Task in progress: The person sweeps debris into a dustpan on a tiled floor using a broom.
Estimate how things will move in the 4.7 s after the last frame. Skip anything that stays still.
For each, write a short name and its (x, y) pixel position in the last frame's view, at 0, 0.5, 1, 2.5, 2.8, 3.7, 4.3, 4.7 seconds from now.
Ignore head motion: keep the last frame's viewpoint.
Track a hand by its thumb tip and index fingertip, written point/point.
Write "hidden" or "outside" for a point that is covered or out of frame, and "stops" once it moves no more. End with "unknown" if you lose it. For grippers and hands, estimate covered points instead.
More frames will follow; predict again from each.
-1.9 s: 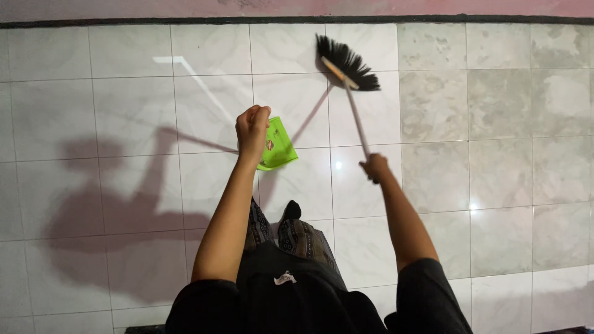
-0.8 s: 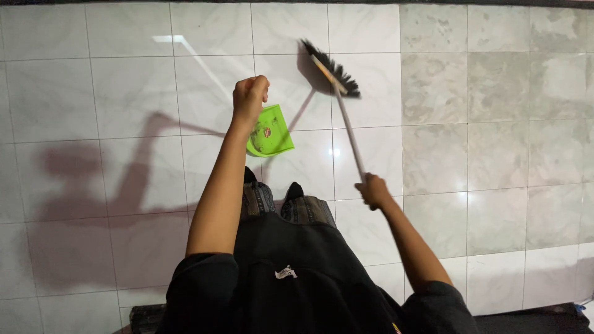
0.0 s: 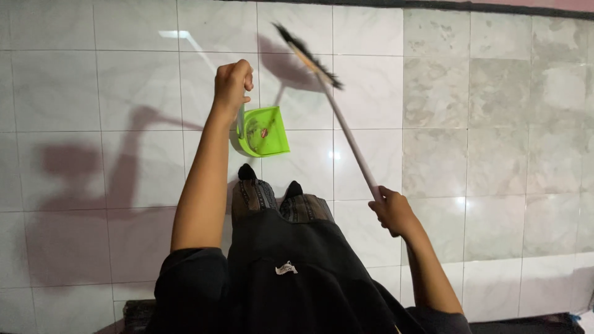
black-bristled broom: (327, 91) (306, 116) (307, 94) (365, 123) (307, 133) (342, 127) (304, 101) (361, 99)
green long-handled dustpan: (261, 133) (259, 128) (257, 130) (258, 142) (263, 137) (255, 135) (251, 122) (248, 114)
left hand: (247, 69)/(246, 82) (251, 63)/(251, 76) (235, 62)/(236, 79) (248, 77)/(248, 91) (258, 76)/(257, 90) (253, 91)/(248, 105) (232, 74)/(232, 87) (235, 58)/(236, 73)
right hand: (373, 205)/(376, 194) (335, 196)/(335, 194) (372, 204)/(371, 200) (369, 203)/(370, 202) (335, 209)/(332, 212) (342, 205)/(341, 208) (362, 205)/(365, 192) (368, 176)/(369, 177)

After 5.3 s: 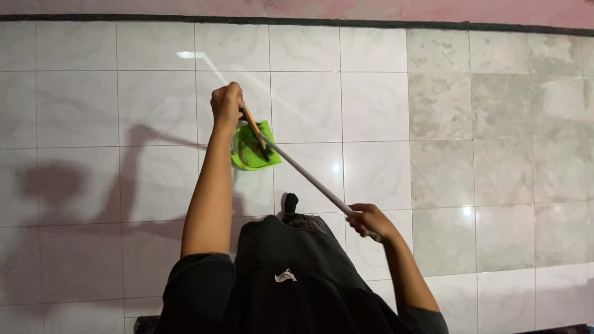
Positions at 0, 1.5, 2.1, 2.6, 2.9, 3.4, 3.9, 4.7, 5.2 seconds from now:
black-bristled broom: (278, 151) (235, 81) (257, 110) (290, 140) (310, 153) (325, 109) (293, 141) (284, 98) (242, 141)
green long-handled dustpan: (252, 148) (206, 138) (220, 146) (236, 181) (241, 182) (239, 162) (246, 156) (254, 161) (252, 171)
left hand: (237, 87)/(239, 100) (206, 156)/(202, 166) (198, 162)/(203, 168) (207, 180)/(213, 189) (214, 174)/(216, 185) (212, 138)/(213, 149) (235, 106)/(235, 120) (219, 157)/(222, 166) (237, 168)/(239, 178)
right hand: (352, 216)/(347, 212) (270, 150)/(272, 140) (309, 164)/(310, 166) (352, 193)/(348, 181) (368, 199)/(366, 194) (369, 176)/(372, 177) (322, 205)/(326, 207) (340, 206)/(337, 200) (299, 179)/(290, 181)

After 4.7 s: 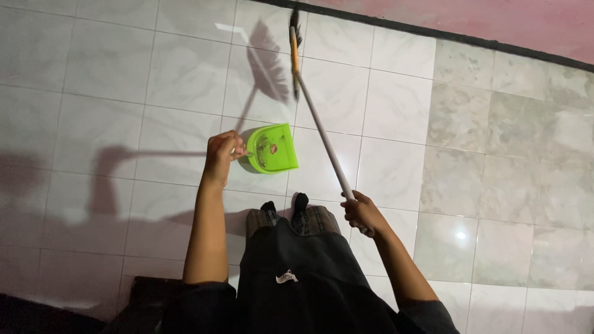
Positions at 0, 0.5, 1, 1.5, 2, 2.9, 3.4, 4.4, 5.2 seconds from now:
black-bristled broom: (304, 91) (254, 129) (346, 129) (382, 98) (342, 132) (413, 166) (366, 205) (314, 165) (372, 196)
green long-handled dustpan: (269, 149) (266, 159) (284, 138) (306, 124) (311, 127) (311, 133) (318, 128) (304, 148) (290, 146)
left hand: (236, 141)/(237, 151) (251, 155)/(252, 164) (269, 128)/(269, 139) (297, 97)/(294, 109) (324, 79)/(316, 93) (302, 111)/(296, 121) (325, 99)/(319, 110) (341, 105)/(333, 114) (289, 99)/(285, 110)
right hand: (346, 203)/(343, 198) (306, 174)/(296, 174) (368, 188)/(365, 188) (396, 192)/(399, 195) (355, 199)/(353, 203) (374, 224)/(385, 227) (333, 232)/(333, 240) (311, 229)/(309, 232) (344, 232)/(346, 238)

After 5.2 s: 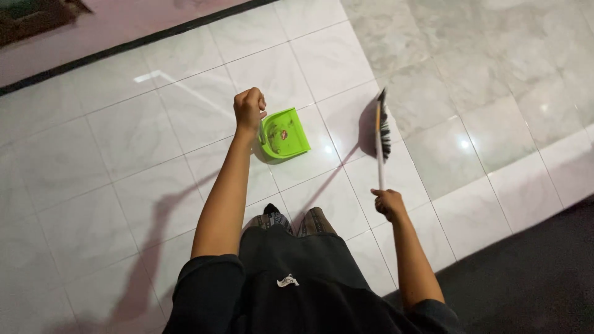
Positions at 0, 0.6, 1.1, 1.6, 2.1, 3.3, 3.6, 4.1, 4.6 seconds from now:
black-bristled broom: (380, 144) (246, 126) (294, 85) (275, 67) (221, 89) (257, 103) (269, 88) (270, 99) (265, 110)
green long-handled dustpan: (281, 135) (220, 145) (195, 136) (206, 121) (195, 127) (195, 153) (201, 150) stops
left hand: (257, 94)/(259, 105) (201, 103)/(205, 117) (164, 114)/(175, 124) (177, 105)/(185, 113) (161, 117)/(169, 126) (169, 112)/(178, 125) (178, 101)/(186, 120) (175, 99)/(182, 116) (172, 97)/(179, 113)
right hand: (371, 190)/(376, 194) (322, 182)/(321, 180) (322, 140)/(318, 137) (307, 115)/(307, 112) (271, 121)/(274, 118) (340, 147)/(342, 149) (311, 136)/(318, 137) (312, 152)/(316, 153) (300, 165)/(310, 153)

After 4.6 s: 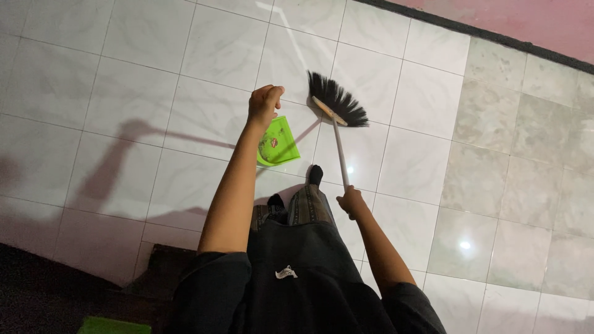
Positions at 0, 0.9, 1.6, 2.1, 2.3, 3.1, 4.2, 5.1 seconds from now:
black-bristled broom: (336, 130) (298, 157) (336, 114) (335, 137) (330, 136) (342, 111) (394, 202) (459, 259)
green long-handled dustpan: (275, 143) (272, 149) (270, 145) (272, 141) (270, 139) (273, 146) (376, 169) (464, 170)
left hand: (281, 89)/(276, 104) (281, 91)/(279, 104) (279, 90)/(278, 102) (277, 88)/(273, 101) (279, 85)/(278, 97) (262, 119)/(259, 130) (367, 163)/(358, 171) (435, 158)/(431, 166)
right hand: (337, 197)/(350, 190) (321, 223)/(330, 219) (355, 191)/(369, 185) (330, 213)/(343, 198) (324, 207)/(339, 194) (370, 221)/(381, 214) (372, 234)/(376, 238) (417, 258)/(415, 265)

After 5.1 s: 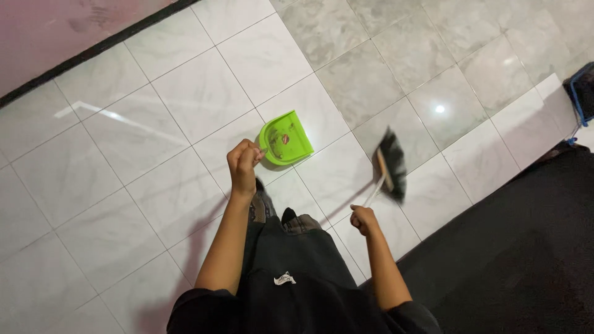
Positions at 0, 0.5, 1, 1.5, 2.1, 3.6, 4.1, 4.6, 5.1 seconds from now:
black-bristled broom: (381, 180) (333, 143) (335, 58) (358, 127) (307, 24) (385, 16) outside outside outside
green long-handled dustpan: (283, 140) (274, 117) (252, 76) (266, 60) (262, 11) outside outside outside outside
left hand: (253, 151)/(255, 159) (256, 119)/(257, 129) (240, 84)/(239, 93) (242, 53)/(242, 64) (238, 30)/(239, 38) outside outside outside outside/(316, 6)
right hand: (352, 205)/(355, 211) (312, 190)/(315, 190) (324, 163)/(331, 158) (329, 156)/(334, 164) (331, 104)/(341, 98) (359, 64)/(362, 70) (396, 31)/(397, 32) (397, 44)/(399, 41) (381, 34)/(379, 27)

